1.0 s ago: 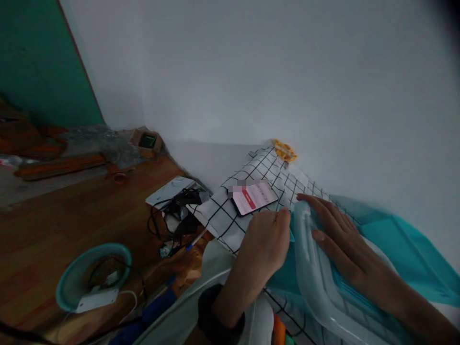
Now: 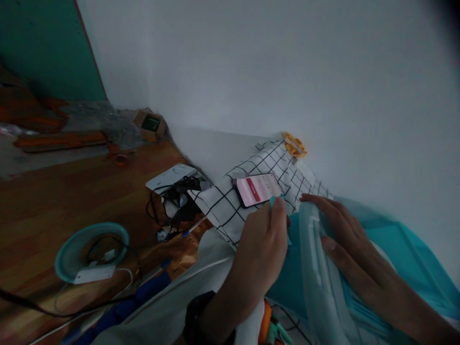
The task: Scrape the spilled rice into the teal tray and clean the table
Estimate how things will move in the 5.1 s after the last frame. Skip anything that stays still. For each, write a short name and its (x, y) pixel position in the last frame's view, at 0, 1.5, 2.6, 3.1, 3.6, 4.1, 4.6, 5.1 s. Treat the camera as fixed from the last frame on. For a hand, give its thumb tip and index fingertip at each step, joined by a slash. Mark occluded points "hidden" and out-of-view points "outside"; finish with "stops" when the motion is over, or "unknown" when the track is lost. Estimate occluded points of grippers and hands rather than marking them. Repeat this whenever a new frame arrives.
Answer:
teal box with clear lid: (334, 283) (333, 293) (326, 278) (328, 279) (326, 276) (327, 277) (327, 279) (327, 282)
left hand: (280, 197)/(288, 226) (300, 234)/(305, 244) (296, 243)/(301, 237) (289, 241)/(296, 232) (289, 236)/(294, 231) (290, 241)/(297, 234) (295, 228)/(298, 245) (300, 230)/(302, 259)

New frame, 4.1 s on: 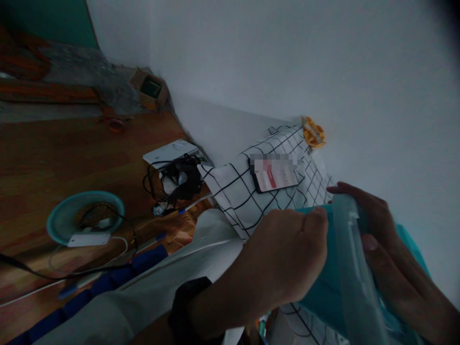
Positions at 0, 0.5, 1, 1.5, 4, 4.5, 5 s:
teal box with clear lid: (352, 276) (358, 284) (353, 288) hidden (316, 244) (324, 252) outside
teal latch clip: hidden hidden hidden hidden (329, 196) (319, 196) outside
left hand: (311, 233)/(316, 226) (324, 221)/(316, 238) (332, 223)/(322, 253) (336, 214)/(326, 253) (357, 199)/(327, 175) (345, 200)/(314, 184) outside

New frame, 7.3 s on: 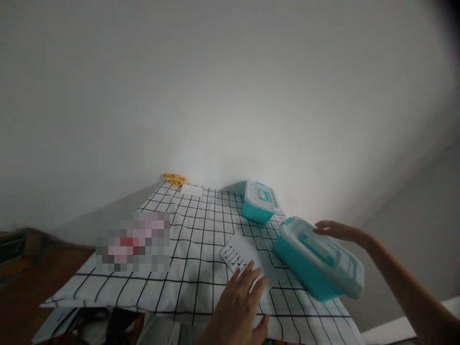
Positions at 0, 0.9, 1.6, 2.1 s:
teal plastic tub: (257, 206) (257, 206) (250, 222) (254, 234)
clear lid with teal handle: (262, 196) (262, 196) (255, 206) (257, 218)
white sheet with black markings: (244, 259) (250, 264) (248, 279) (248, 279)
left hand: (261, 321)/(267, 282) (261, 316)/(254, 277) (184, 236)/(171, 215) (246, 223)/(233, 216)

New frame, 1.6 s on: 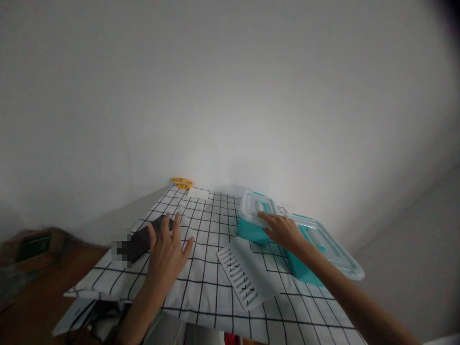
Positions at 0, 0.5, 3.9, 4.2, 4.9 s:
teal plastic tub: (255, 224) (259, 236) (307, 253) stops
clear lid with teal handle: (259, 208) (260, 220) (313, 239) stops
white sheet with black markings: (246, 273) (246, 273) (221, 272) (226, 285) (210, 250)
small white scraper card: (199, 194) (199, 194) (249, 224) (241, 224) (254, 256)
left hand: (191, 236)/(179, 216) (251, 225)/(238, 219) (208, 292)/(209, 271) (203, 303)/(207, 278) (174, 269)/(189, 254)
right hand: (269, 227)/(259, 214) (288, 262)/(280, 234) (249, 231)/(245, 229) (239, 234)/(236, 222) (248, 271)/(244, 255)

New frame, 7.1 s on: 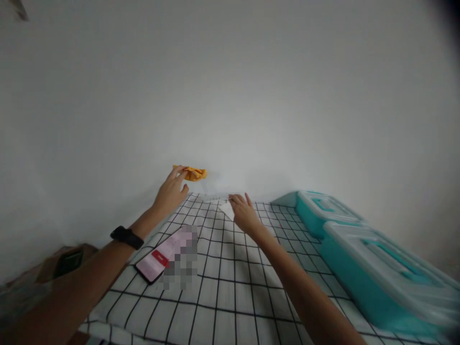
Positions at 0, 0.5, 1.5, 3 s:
white sheet with black markings: (241, 213) outside outside outside
yellow cloth: (190, 173) (229, 232) (261, 294) (275, 296)
left hand: (185, 184)/(190, 172) (218, 244)/(228, 229) (247, 293)/(247, 259) (238, 284)/(248, 279)
right hand: (240, 212)/(226, 202) (402, 281)/(375, 266) (298, 292)/(286, 285) (306, 285)/(299, 281)

